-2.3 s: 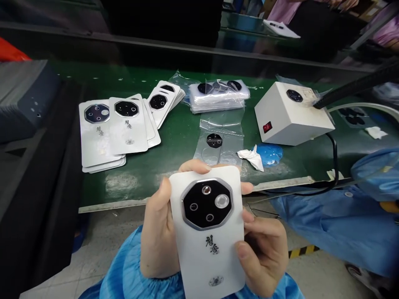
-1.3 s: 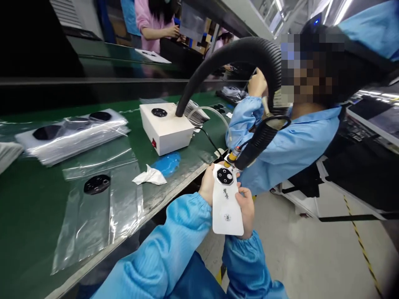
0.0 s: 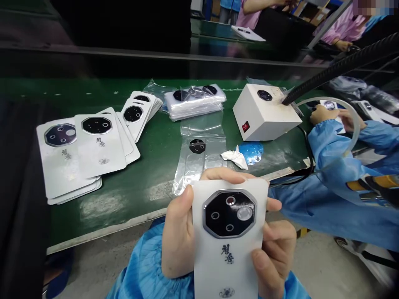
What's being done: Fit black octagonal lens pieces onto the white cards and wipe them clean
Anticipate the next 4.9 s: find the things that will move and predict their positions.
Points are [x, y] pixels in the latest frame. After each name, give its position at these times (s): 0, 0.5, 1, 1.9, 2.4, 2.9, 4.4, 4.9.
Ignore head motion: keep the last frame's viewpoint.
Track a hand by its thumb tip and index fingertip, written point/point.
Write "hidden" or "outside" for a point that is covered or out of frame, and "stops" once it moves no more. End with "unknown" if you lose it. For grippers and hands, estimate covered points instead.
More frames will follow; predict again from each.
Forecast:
white card with black octagonal lens: [228, 248] [228, 246] [227, 241] [223, 234] [189, 162] [195, 171] [200, 176] [195, 170]
white wiping cloth: [235, 157] [235, 157] [235, 157] [235, 157] [230, 155] [226, 158] [230, 150] [225, 150]
left hand: [197, 181]/[243, 184] [197, 178]/[236, 181] [195, 174]/[234, 178] [195, 167]/[226, 172] [187, 117]/[204, 116] [191, 127]/[207, 123] [212, 131]/[227, 145] [202, 123]/[220, 139]
right hand: [260, 252]/[267, 240] [259, 249]/[261, 235] [258, 247]/[264, 235] [252, 242]/[255, 226] [229, 154]/[227, 153] [236, 141]/[234, 145] [235, 147]/[234, 142] [234, 146]/[230, 148]

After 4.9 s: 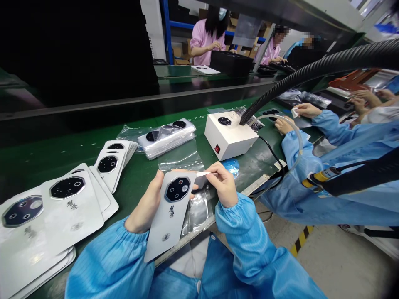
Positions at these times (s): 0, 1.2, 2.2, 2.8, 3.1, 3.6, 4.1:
white card with black octagonal lens: [171, 213] [173, 221] [172, 221] [176, 220] [174, 214] [175, 209] [173, 207]
white wiping cloth: [203, 176] [208, 180] [204, 179] [208, 174] [201, 190] [171, 189] [168, 193]
left hand: [168, 167]/[191, 173] [179, 174]/[201, 184] [164, 167]/[199, 177] [163, 172]/[203, 178] [166, 168]/[193, 169] [162, 167]/[188, 163] [165, 169]/[186, 164]
right hand: [206, 174]/[204, 176] [206, 182]/[202, 180] [207, 183]/[203, 181] [210, 174]/[209, 175] [217, 183]/[218, 184] [187, 197]/[183, 197] [183, 193]/[181, 198]

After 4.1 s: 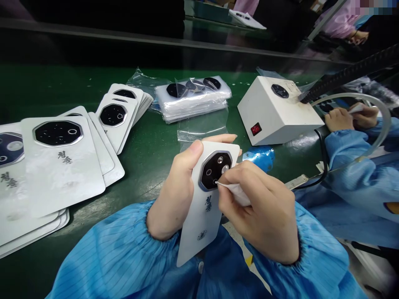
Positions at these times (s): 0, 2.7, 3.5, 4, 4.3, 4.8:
white card with black octagonal lens: [208, 200] hidden hidden [208, 245] [211, 233] hidden
white wiping cloth: [238, 193] hidden [261, 230] [282, 188] [277, 176] [261, 157]
left hand: [201, 139]/[235, 138] [175, 137]/[243, 128] [158, 129]/[228, 116] [193, 148]/[268, 159] [192, 150]/[266, 167] [189, 141]/[247, 150]

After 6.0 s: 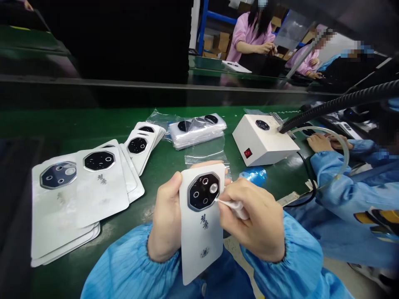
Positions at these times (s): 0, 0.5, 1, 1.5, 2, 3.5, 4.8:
white card with black octagonal lens: [203, 220] [198, 216] [198, 216] [196, 216] [194, 218] [192, 215] [190, 217]
white wiping cloth: [236, 208] [222, 210] [219, 211] [215, 211] [215, 213] stops
left hand: [192, 168]/[218, 166] [184, 169]/[213, 162] [186, 170]/[214, 163] [189, 169]/[216, 165] [195, 169]/[220, 167] [187, 174]/[215, 163] [182, 172]/[213, 163]
right hand: [223, 196]/[221, 207] [211, 198]/[208, 206] [208, 200]/[205, 206] [208, 199]/[204, 210] [210, 200]/[203, 211] [206, 200]/[203, 209] [204, 200]/[201, 208]

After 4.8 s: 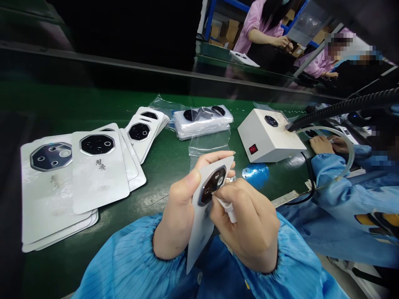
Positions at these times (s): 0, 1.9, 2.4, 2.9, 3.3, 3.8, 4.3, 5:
white card with black octagonal lens: [206, 210] [208, 213] [217, 226] [215, 222] [212, 217] [208, 210] [212, 210] [213, 225]
white wiping cloth: [228, 208] [231, 212] [262, 235] [249, 228] [241, 223] [234, 216] [236, 213] [258, 246]
left hand: [200, 162]/[230, 155] [214, 169]/[236, 158] [190, 154]/[237, 153] [189, 162]/[236, 156] [199, 168]/[237, 159] [205, 178]/[235, 159] [214, 184]/[241, 163] [185, 156]/[236, 158]
right hand: [216, 194]/[213, 202] [221, 198]/[216, 209] [252, 219]/[260, 226] unknown

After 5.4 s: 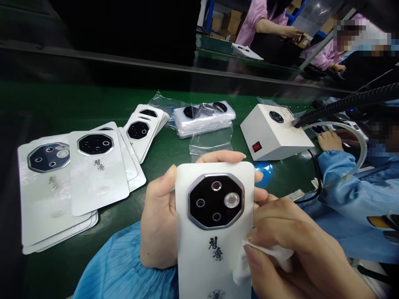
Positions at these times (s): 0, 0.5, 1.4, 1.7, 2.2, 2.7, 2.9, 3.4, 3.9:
white card with black octagonal lens: [215, 238] [215, 235] [212, 229] [217, 240] [217, 239] [216, 231] [203, 214] [192, 183] [122, 169]
white wiping cloth: [265, 257] hidden hidden hidden hidden [265, 231] [250, 205] [233, 184] [224, 187]
left hand: [185, 156]/[240, 160] [187, 158]/[237, 158] [193, 170]/[241, 160] [190, 162]/[247, 162] [189, 164]/[244, 163] [187, 156]/[234, 154] [168, 150]/[199, 140] [161, 144]/[178, 131] [53, 133]/[90, 125]

